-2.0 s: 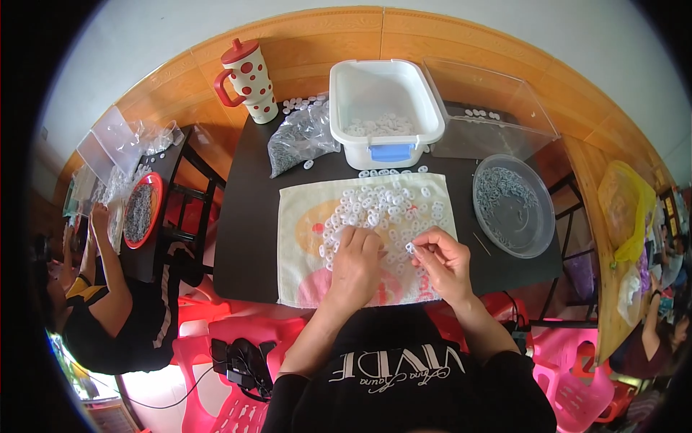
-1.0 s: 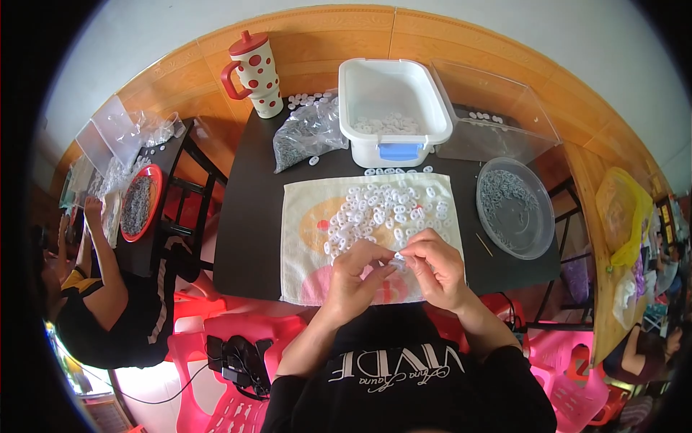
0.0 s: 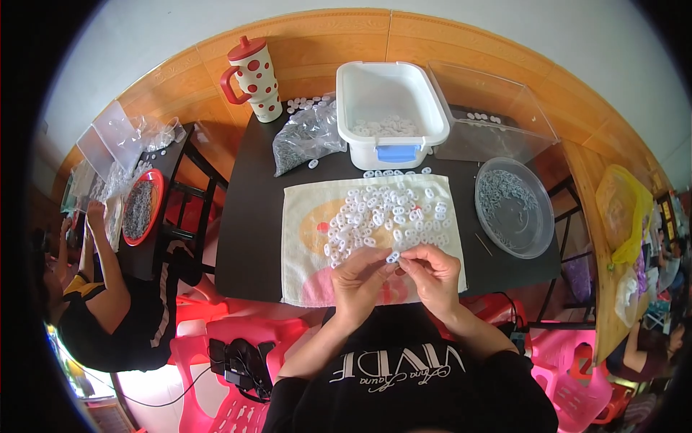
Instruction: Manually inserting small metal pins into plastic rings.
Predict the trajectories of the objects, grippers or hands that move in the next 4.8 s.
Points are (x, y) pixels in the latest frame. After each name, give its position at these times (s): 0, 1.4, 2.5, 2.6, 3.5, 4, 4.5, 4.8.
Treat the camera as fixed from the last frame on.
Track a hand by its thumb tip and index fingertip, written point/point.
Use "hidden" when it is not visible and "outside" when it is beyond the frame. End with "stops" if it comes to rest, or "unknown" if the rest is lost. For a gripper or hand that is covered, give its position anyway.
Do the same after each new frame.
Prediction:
white oval plastic ring: (393, 258) hidden (389, 272) (387, 275) hidden hidden hidden hidden
left hand: (388, 266)/(388, 253) (369, 294)/(377, 286) (394, 284)/(393, 260) (392, 285)/(393, 264) (383, 287)/(382, 274) (382, 287)/(380, 274) (381, 285)/(381, 270) (386, 278)/(387, 270)
right hand: (402, 261)/(400, 254) (394, 304)/(390, 296) (397, 272)/(395, 270) (396, 275)/(394, 274) (399, 238)/(385, 228) (415, 227)/(411, 223) (403, 243)/(402, 239) (399, 273)/(397, 268)

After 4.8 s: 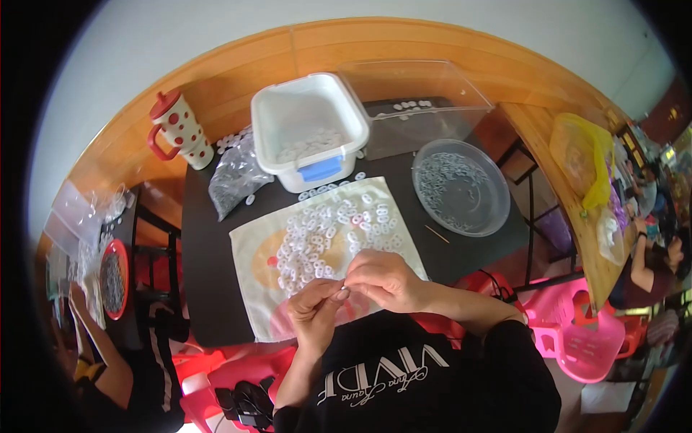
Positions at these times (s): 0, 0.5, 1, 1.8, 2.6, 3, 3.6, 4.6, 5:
left hand: (344, 294)/(343, 287) (334, 289)/(336, 287) (334, 291)/(336, 287) (335, 290)/(336, 286) (339, 289)/(335, 275) (343, 291)/(334, 269) (345, 293)/(337, 271) stops
right hand: (354, 288)/(349, 284) (482, 192)/(480, 185) (468, 191)/(461, 187) (469, 189)/(470, 189) (364, 271)/(359, 271) (351, 274)/(349, 276) (351, 277)/(350, 276) (354, 279)/(349, 274) (352, 277)/(340, 276)

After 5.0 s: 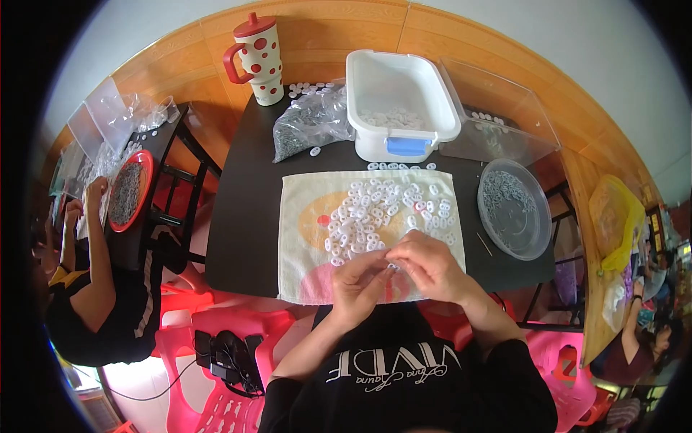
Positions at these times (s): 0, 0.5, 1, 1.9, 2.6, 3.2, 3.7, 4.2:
white oval plastic ring: hidden hidden (405, 249) (404, 244) (390, 250) (388, 256) (390, 261) (392, 262)
small white plastic insert: (394, 266) (382, 258) (380, 257) (384, 259) hidden hidden hidden hidden
right hand: (403, 260)/(394, 255) (410, 256)/(404, 248) (412, 253)/(405, 244) (407, 246)/(398, 236) (397, 249)/(392, 246) (398, 258)/(390, 250) (403, 258)/(396, 254) (402, 263)/(394, 259)

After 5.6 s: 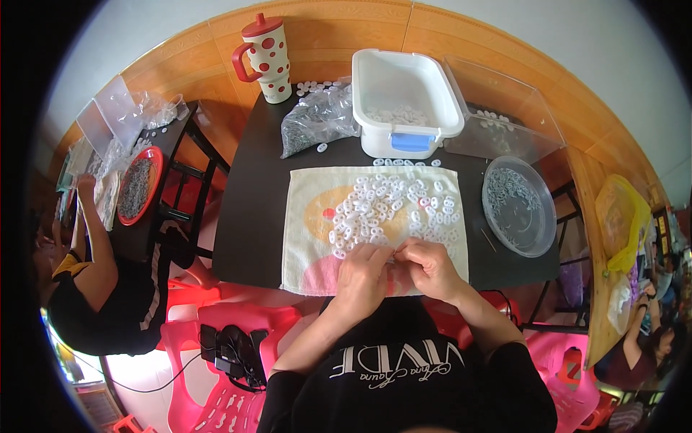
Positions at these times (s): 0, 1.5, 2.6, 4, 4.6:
left hand: (382, 264)/(391, 253) (372, 270)/(380, 269) (384, 273)/(389, 262) (367, 253)/(374, 238) (364, 255)/(370, 247)
right hand: (409, 263)/(398, 259) (390, 284)/(393, 278) (533, 149)/(531, 147) (437, 247)/(438, 245) (407, 260)/(397, 256)

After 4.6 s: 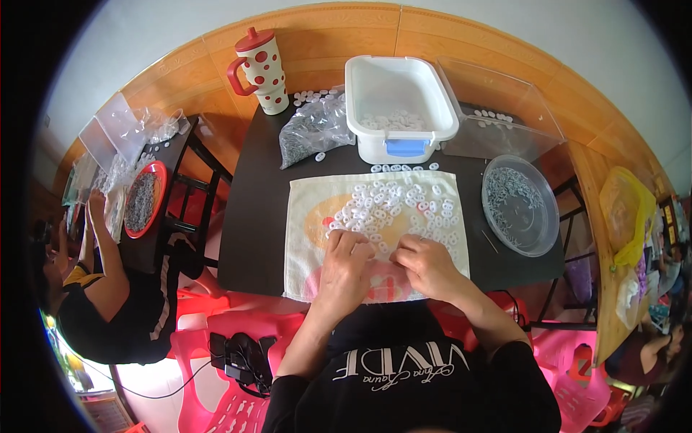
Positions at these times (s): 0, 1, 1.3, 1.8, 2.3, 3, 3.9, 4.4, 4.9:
small white plastic insert: hidden (407, 245) (389, 250) (394, 254) (393, 255) (395, 258) (401, 257) stops
left hand: (365, 261)/(371, 253) (401, 255)/(403, 243) (387, 257)/(388, 244) (391, 261)/(392, 247) (390, 262)/(391, 249) (392, 264)/(395, 254) (394, 266)/(396, 256) (357, 265)/(360, 259) (348, 267)/(352, 257)
right hand: (409, 264)/(398, 261) (420, 243)/(417, 245) (406, 248)/(403, 249) (409, 253)/(408, 251) (407, 256)/(406, 253) (408, 258)/(408, 257) (412, 256)/(413, 254) (416, 260)/(414, 256) (410, 259)/(402, 255)

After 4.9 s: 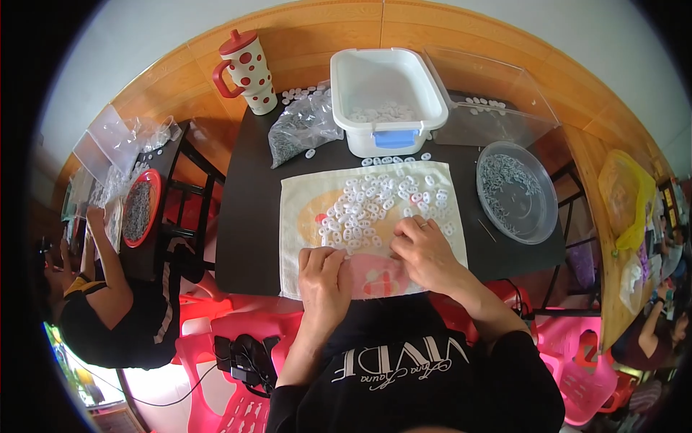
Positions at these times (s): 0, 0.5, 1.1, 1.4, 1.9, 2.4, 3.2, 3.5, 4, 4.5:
left hand: (342, 264)/(344, 253) (353, 253)/(353, 241) (370, 251)/(372, 237) (372, 252)/(374, 239) (377, 260)/(379, 246) (378, 262)/(381, 250) (375, 264)/(380, 255) stops
right hand: (404, 253)/(396, 249) (404, 254)/(401, 249) (393, 259)/(394, 253) (392, 259)/(395, 253) (393, 255)/(396, 249) (397, 255)/(390, 248) (392, 262)/(387, 250) (394, 264)/(390, 251) (398, 265)/(393, 256) (401, 264)/(397, 263)

